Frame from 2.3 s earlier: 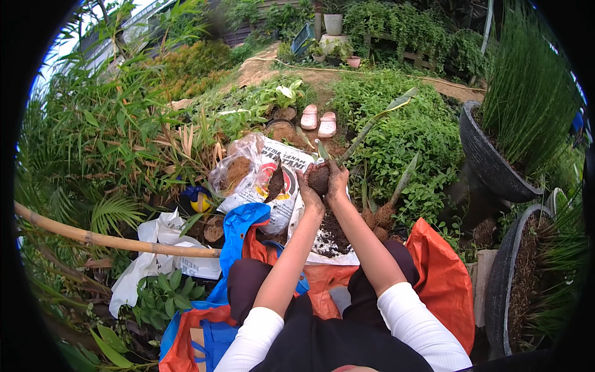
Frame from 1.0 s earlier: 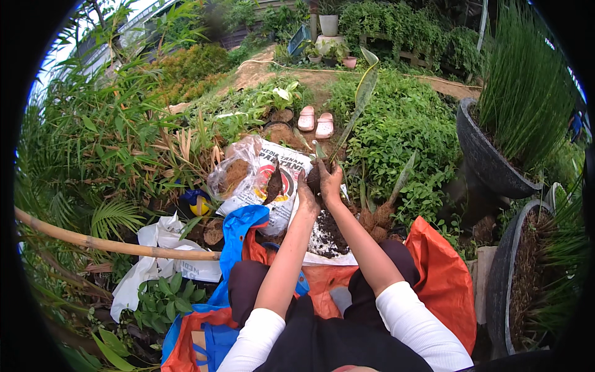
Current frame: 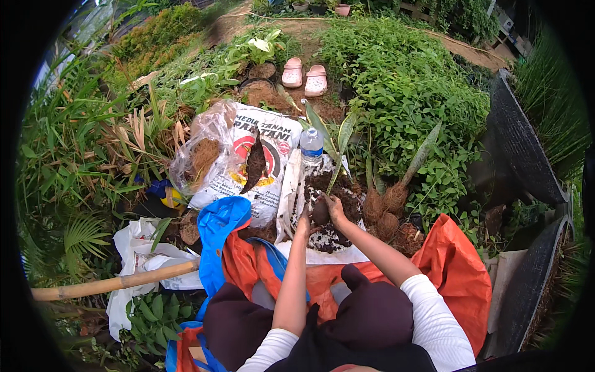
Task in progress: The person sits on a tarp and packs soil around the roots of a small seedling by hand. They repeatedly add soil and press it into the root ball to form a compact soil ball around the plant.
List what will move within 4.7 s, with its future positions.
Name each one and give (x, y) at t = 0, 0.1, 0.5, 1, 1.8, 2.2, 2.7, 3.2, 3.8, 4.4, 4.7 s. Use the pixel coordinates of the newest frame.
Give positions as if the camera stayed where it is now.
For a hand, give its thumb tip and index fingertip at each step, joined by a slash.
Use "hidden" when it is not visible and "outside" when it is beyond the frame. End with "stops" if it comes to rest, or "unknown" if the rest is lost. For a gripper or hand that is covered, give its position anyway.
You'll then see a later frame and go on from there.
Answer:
seedling with soil root ball: (321, 210) (318, 216) (314, 218) stops
orange and blue tarp: (251, 260) (251, 260) (251, 260) (251, 260) (258, 270) (257, 270) (254, 272) (259, 269) (237, 283) (247, 283) (236, 283)
left hand: (306, 203)/(315, 208) (302, 207)/(312, 212) (300, 214)/(304, 216) (296, 216)/(300, 217) (240, 239)/(243, 235) (235, 241)/(232, 235) (240, 241)/(238, 236) (243, 234)/(241, 232) (261, 235)/(263, 238) (208, 216)/(216, 211) (195, 229)/(202, 224)
right hand: (323, 192)/(320, 197) (322, 197)/(315, 201) (326, 202)/(321, 206) (324, 209)/(322, 208) (265, 253)/(261, 249) (267, 254)/(262, 247) (262, 225)/(258, 212) (274, 244)/(279, 239) (264, 273)/(260, 268) (262, 285)/(255, 281) (240, 250)/(243, 246)

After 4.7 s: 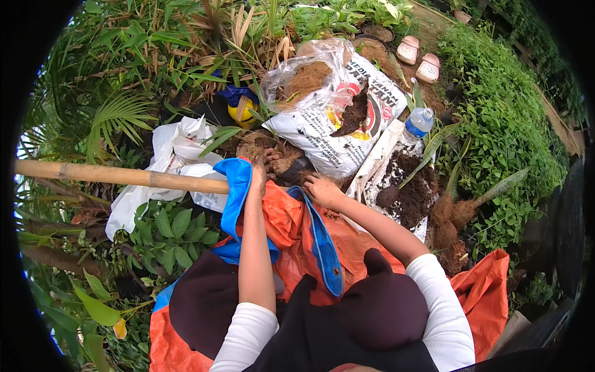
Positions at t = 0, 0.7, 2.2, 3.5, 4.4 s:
orange and blue tarp: (286, 228) (285, 223) (296, 219) stops
clump of brown coconut fiber: (333, 186) (333, 185) (330, 153) (342, 153) (350, 148)
left hand: (265, 152)/(272, 150) (271, 149)/(279, 148) (330, 156)/(326, 147) (334, 154)/(332, 144) (334, 150)/(331, 143)
right hand: (303, 194)/(306, 191) (319, 195)/(322, 192) (339, 159)/(339, 154) (349, 149)/(349, 145) (366, 143)/(369, 137)

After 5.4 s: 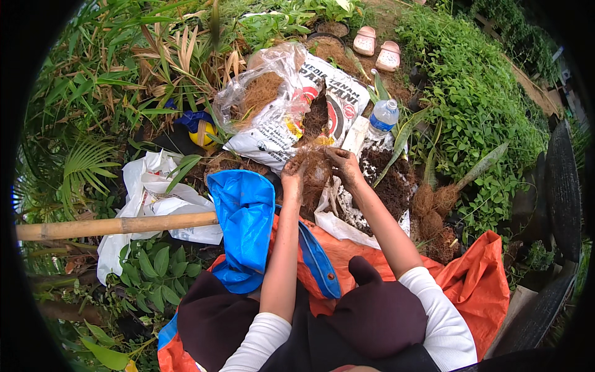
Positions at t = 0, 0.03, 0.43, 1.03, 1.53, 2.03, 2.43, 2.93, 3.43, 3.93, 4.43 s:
clump of brown coconut fiber: (313, 163) (313, 163) (313, 164) (311, 164) (311, 163) (308, 164) (318, 165) (320, 164) (321, 165) (326, 163) (327, 162)
left hand: (308, 162)/(303, 153) (306, 162)/(301, 153) (312, 163)/(308, 152) (314, 167)/(310, 158) (323, 172)/(318, 159) (318, 167)/(313, 158) (320, 166)/(319, 157) (315, 164)/(314, 157) (314, 164)/(316, 159) (317, 169)/(314, 163) (306, 166)/(312, 163)
right hand: (325, 153)/(324, 153) (325, 153)/(323, 153) (321, 161)/(321, 157) (333, 153)/(332, 145) (324, 153)/(326, 146) (325, 158)/(327, 157) (330, 157)/(331, 153) (331, 160)/(332, 157) (327, 164)/(327, 158) (326, 167)/(326, 160) (329, 163)/(330, 157)

